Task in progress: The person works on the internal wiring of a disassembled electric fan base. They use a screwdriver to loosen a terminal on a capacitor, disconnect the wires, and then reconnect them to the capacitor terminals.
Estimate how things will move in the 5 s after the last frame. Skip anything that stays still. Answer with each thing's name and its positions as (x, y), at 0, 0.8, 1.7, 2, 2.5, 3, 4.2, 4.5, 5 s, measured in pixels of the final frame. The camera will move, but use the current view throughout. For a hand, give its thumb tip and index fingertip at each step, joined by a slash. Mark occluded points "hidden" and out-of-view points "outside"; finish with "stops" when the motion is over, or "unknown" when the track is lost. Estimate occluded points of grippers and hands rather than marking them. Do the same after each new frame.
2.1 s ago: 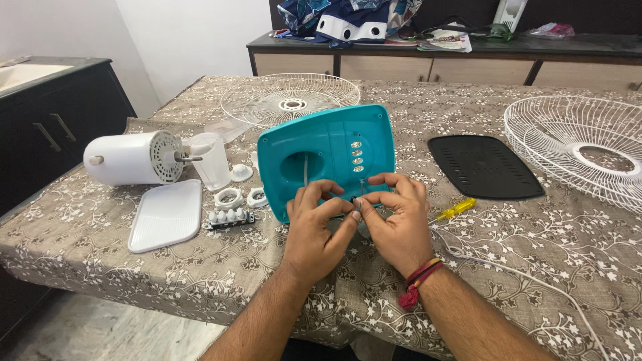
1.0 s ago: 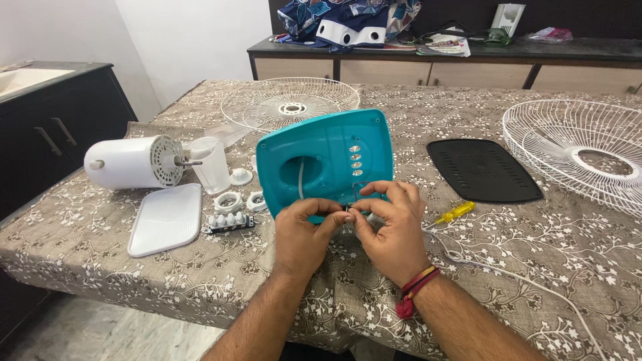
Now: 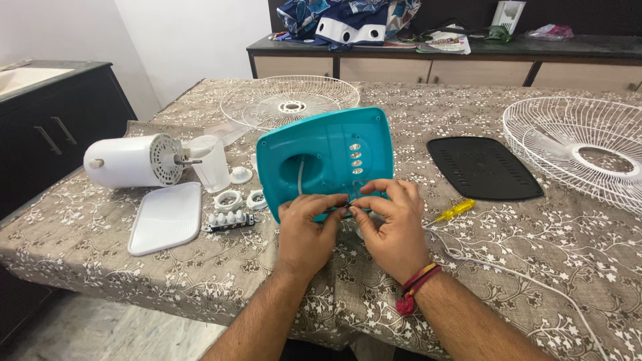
teal plastic fan base: (325, 163) (325, 163) (329, 168) (331, 168) (325, 174) (326, 172) (342, 179) stops
white capacitor with attached wires: (373, 220) (368, 213) (357, 190) (351, 193) (337, 197) (339, 219) (361, 241) stops
left hand: (345, 213)/(345, 201) (334, 204)/(328, 191) (281, 212)/(261, 184) (264, 174)/(255, 162) (315, 188)/(260, 170) (309, 183)/(273, 174) (305, 187)/(290, 172) (304, 185)/(288, 170) (299, 189)/(286, 176)
right hand: (354, 213)/(356, 207) (353, 228)/(375, 183) (365, 192)/(365, 189) (360, 194)/(361, 190) (343, 200)/(349, 196) (326, 235)/(325, 183) (341, 181)/(345, 179) (340, 182)/(341, 173) (346, 189)/(332, 174)

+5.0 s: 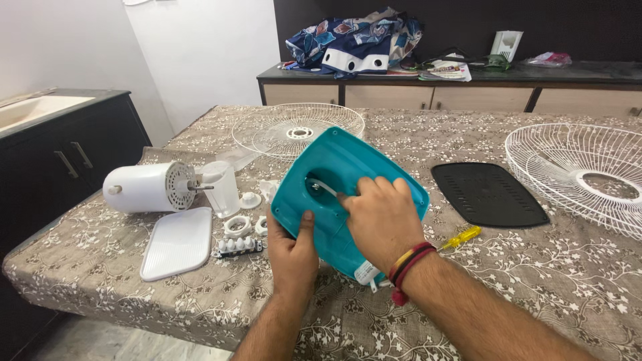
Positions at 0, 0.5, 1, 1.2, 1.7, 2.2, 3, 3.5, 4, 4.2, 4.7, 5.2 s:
teal plastic fan base: (348, 204) (351, 203) (350, 203) (352, 203) (346, 198) (341, 207) (335, 212) (380, 210) stops
white capacitor with attached wires: (368, 271) (368, 271) (374, 270) (378, 265) (363, 226) (337, 204) (330, 209) (365, 198) (372, 212) (375, 212) (370, 217) (371, 217)
left hand: (309, 213)/(296, 199) (336, 227)/(311, 204) (337, 227)/(311, 203) (335, 225)/(312, 204) (327, 215)/(294, 196) (312, 234)/(290, 196) (310, 230)/(302, 206) (310, 221)/(324, 195) (350, 236)/(349, 212) (356, 241)/(354, 216) (355, 245)/(355, 223) (301, 209)/(303, 201)
right hand: (354, 213)/(340, 198) (349, 240)/(349, 196) (377, 280)/(378, 257) (381, 279)/(381, 254) (366, 235)/(370, 216) (341, 216)/(348, 198) (337, 222)/(343, 202) (368, 213)/(378, 194) (376, 226)/(385, 209) stops

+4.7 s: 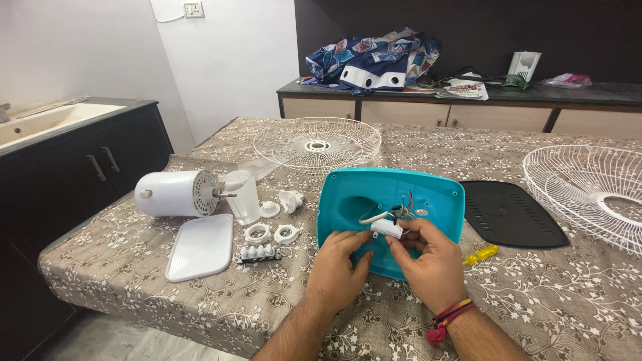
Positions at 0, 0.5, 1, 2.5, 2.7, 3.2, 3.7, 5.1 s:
white capacitor with attached wires: (386, 229) (388, 229) (386, 229) (386, 228) (388, 227) (387, 227) (387, 227) (373, 224)
left hand: (369, 255)/(370, 234) (319, 218)/(321, 210) (282, 224)/(274, 220) (275, 220)/(273, 218) (293, 220)/(292, 219) (348, 254)/(346, 258) (371, 245)/(365, 235) (369, 247)/(368, 240)
right hand: (390, 242)/(398, 225) (390, 243)/(398, 224) (390, 243)/(399, 225) (390, 242)/(399, 224) (390, 241)/(399, 223) (390, 241)/(399, 223) (390, 241)/(398, 225) (378, 255)/(381, 247)

